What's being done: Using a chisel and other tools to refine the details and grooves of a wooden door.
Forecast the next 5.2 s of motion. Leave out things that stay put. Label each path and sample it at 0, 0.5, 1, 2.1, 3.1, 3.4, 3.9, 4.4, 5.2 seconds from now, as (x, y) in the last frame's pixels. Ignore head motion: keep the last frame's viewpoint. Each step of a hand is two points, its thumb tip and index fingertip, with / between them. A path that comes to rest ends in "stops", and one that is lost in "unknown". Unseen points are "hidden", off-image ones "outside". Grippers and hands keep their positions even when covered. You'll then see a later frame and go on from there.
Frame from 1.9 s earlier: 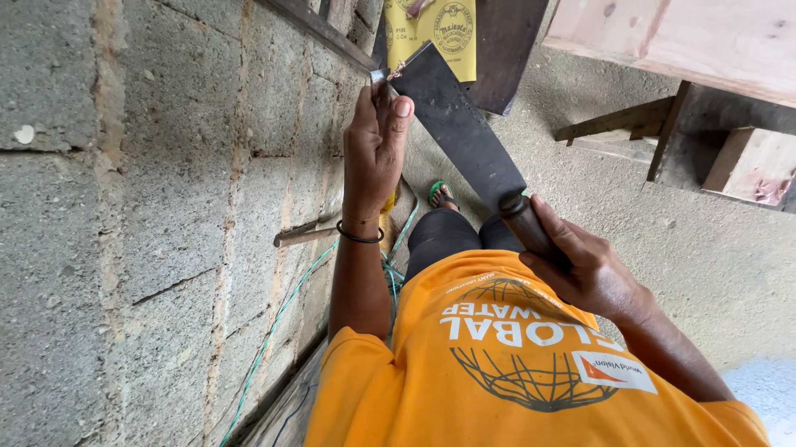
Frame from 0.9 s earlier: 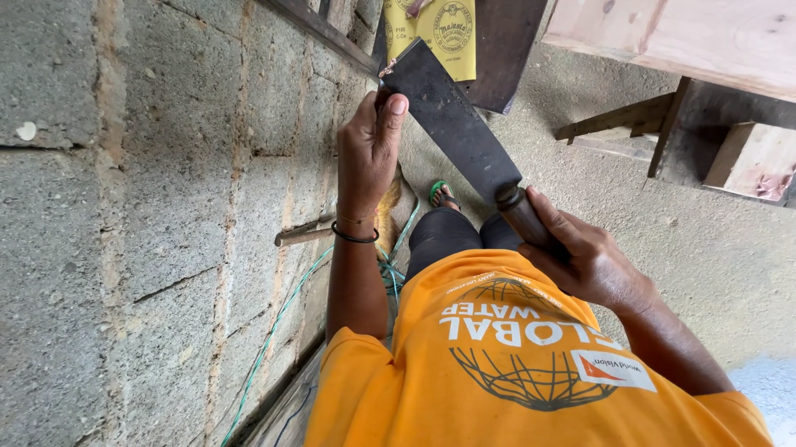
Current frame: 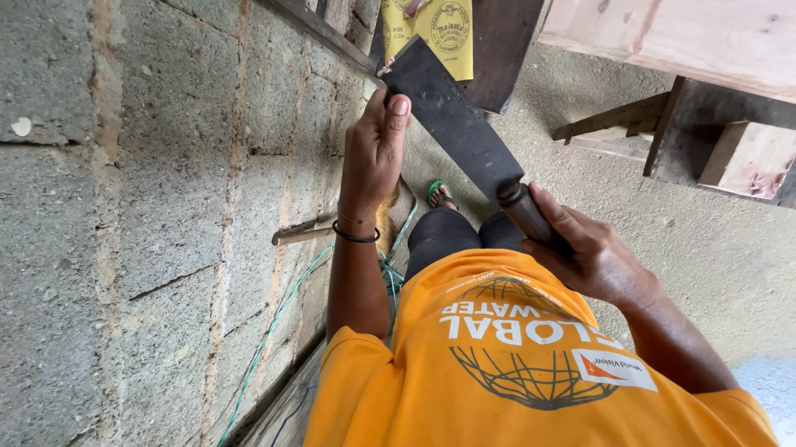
square-tipped machete with wooden handle: (480, 153) (478, 158) (474, 148) (473, 152) (491, 143) (485, 167) (476, 162) (480, 157) (612, 200)
yellow-handled chisel: (383, 144) (392, 149) (396, 158) (408, 150) (420, 153) (422, 153) (422, 151) (429, 154) (568, 175)
left hand: (399, 103)/(406, 117) (401, 106)/(407, 108) (405, 108)/(422, 119) (400, 103)/(407, 107) (400, 99)/(429, 90) (396, 100)/(413, 63) (398, 92)/(411, 65) (401, 86)/(426, 124) (573, 120)/(582, 140)
right hand: (531, 245)/(532, 181) (526, 246)/(528, 181) (518, 235)/(520, 172) (516, 241)/(520, 180) (524, 240)/(537, 179) (520, 255)/(532, 203) (510, 248)/(521, 195) (513, 242)/(523, 182) (615, 289)/(651, 238)

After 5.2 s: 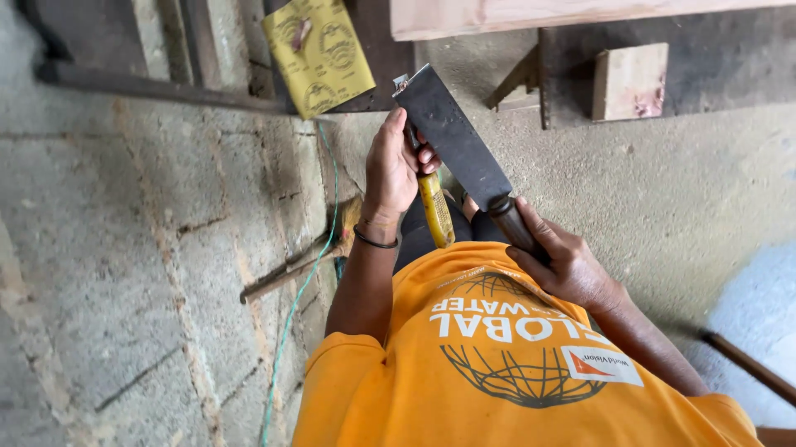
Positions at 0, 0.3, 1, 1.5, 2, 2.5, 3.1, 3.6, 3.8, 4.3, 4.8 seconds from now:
square-tipped machete with wooden handle: (476, 171) (500, 161) (557, 192) (554, 195) (547, 190) (538, 197) (549, 202) (557, 184) (557, 186) (553, 195) (539, 184)
yellow-handled chisel: (422, 164) (454, 142) (518, 172) (515, 167) (514, 169) (481, 148) (474, 146) (464, 154) (463, 158) (472, 142) (449, 145)
left hand: (401, 113)/(421, 127) (450, 73)/(459, 118) (544, 137)/(542, 152) (534, 137)/(541, 147) (533, 138)/(528, 150) (500, 109)/(507, 126) (496, 107)/(501, 120) (485, 117)/(490, 129) (484, 120)/(489, 133) (496, 104)/(498, 116) (475, 109)/(474, 119)
right hand: (511, 253)/(519, 196) (507, 248)/(530, 194) (531, 240)/(558, 218) (531, 246)/(558, 224) (522, 240)/(551, 219) (513, 248)/(536, 238) (527, 254)/(544, 254) (552, 247)/(569, 208) (550, 249)/(566, 207) (550, 269)/(568, 215) (533, 249)/(524, 223)

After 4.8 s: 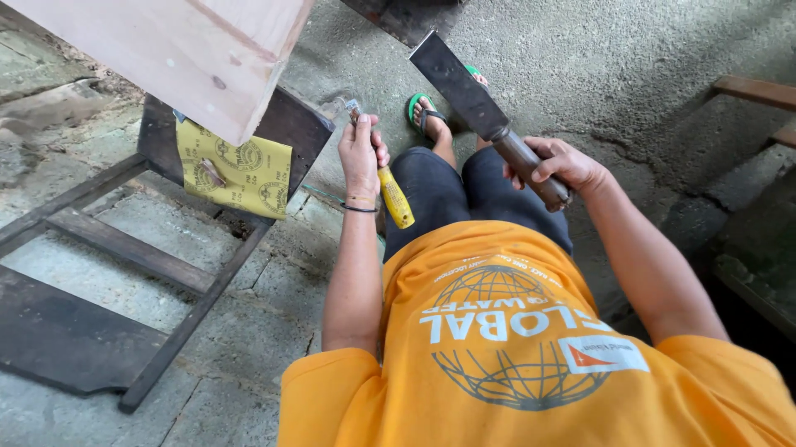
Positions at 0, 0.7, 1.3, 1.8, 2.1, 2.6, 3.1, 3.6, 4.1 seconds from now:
square-tipped machete with wooden handle: (483, 114) (494, 103) (556, 81) (522, 72) (515, 76) (515, 86) (542, 116) (513, 152) (514, 155)
yellow-handled chisel: (379, 164) (404, 141) (452, 128) (473, 124) (464, 132) (464, 140) (445, 121) (467, 142) (460, 152)
left hand: (364, 115)/(374, 120) (403, 93)/(407, 99) (432, 80)/(438, 51) (428, 55)/(437, 50) (423, 60)/(421, 31) (376, 33)/(405, 55) (437, 66)/(447, 38) (479, 89)/(484, 36) (467, 95)/(483, 69)
right hand: (535, 181)/(506, 158) (495, 140)/(514, 141) (495, 167)/(498, 139) (487, 170)/(495, 151) (484, 175)/(490, 155) (484, 183)/(491, 163) (525, 186)/(543, 172) (524, 204)/(522, 192) (522, 206)/(522, 197)

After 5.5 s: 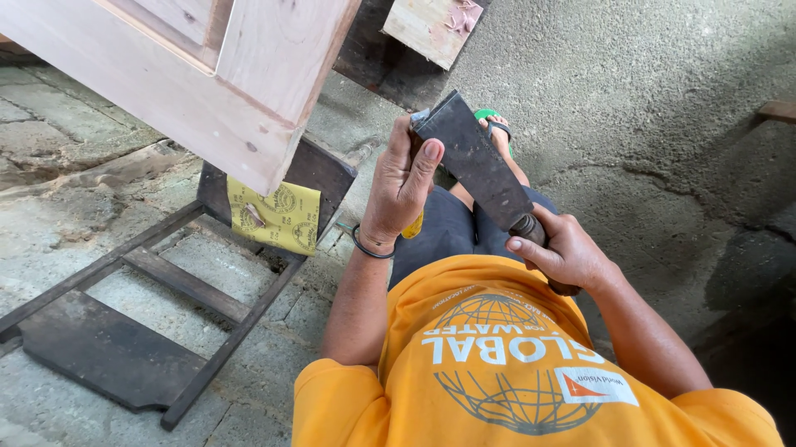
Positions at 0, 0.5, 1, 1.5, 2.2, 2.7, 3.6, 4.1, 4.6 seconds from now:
square-tipped machete with wooden handle: (498, 190) (499, 189) (566, 12) outside outside outside stops
yellow-handled chisel: (413, 180) (414, 179) (419, 214) (474, 194) (424, 193) (386, 126) outside hidden hidden
left hand: (427, 144)/(438, 132) (429, 145)/(434, 145) (403, 143)/(414, 143) (441, 127)/(451, 129) (395, 142)/(401, 145) (305, 96)/(328, 91) outside outside outside
right hand: (511, 244)/(512, 232) (510, 242)/(515, 234) (531, 67)/(551, 63) outside outside outside outside unknown

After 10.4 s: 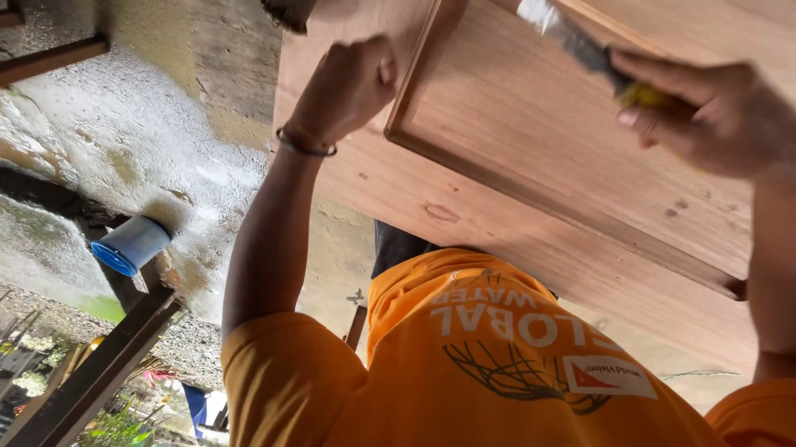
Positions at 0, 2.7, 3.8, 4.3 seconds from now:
yellow-handled chisel: (619, 82) (363, 97) (405, 84) (389, 89)
left hand: (394, 77)/(394, 81) (385, 110)/(370, 126) (409, 93)/(390, 105) (404, 110)/(394, 113)

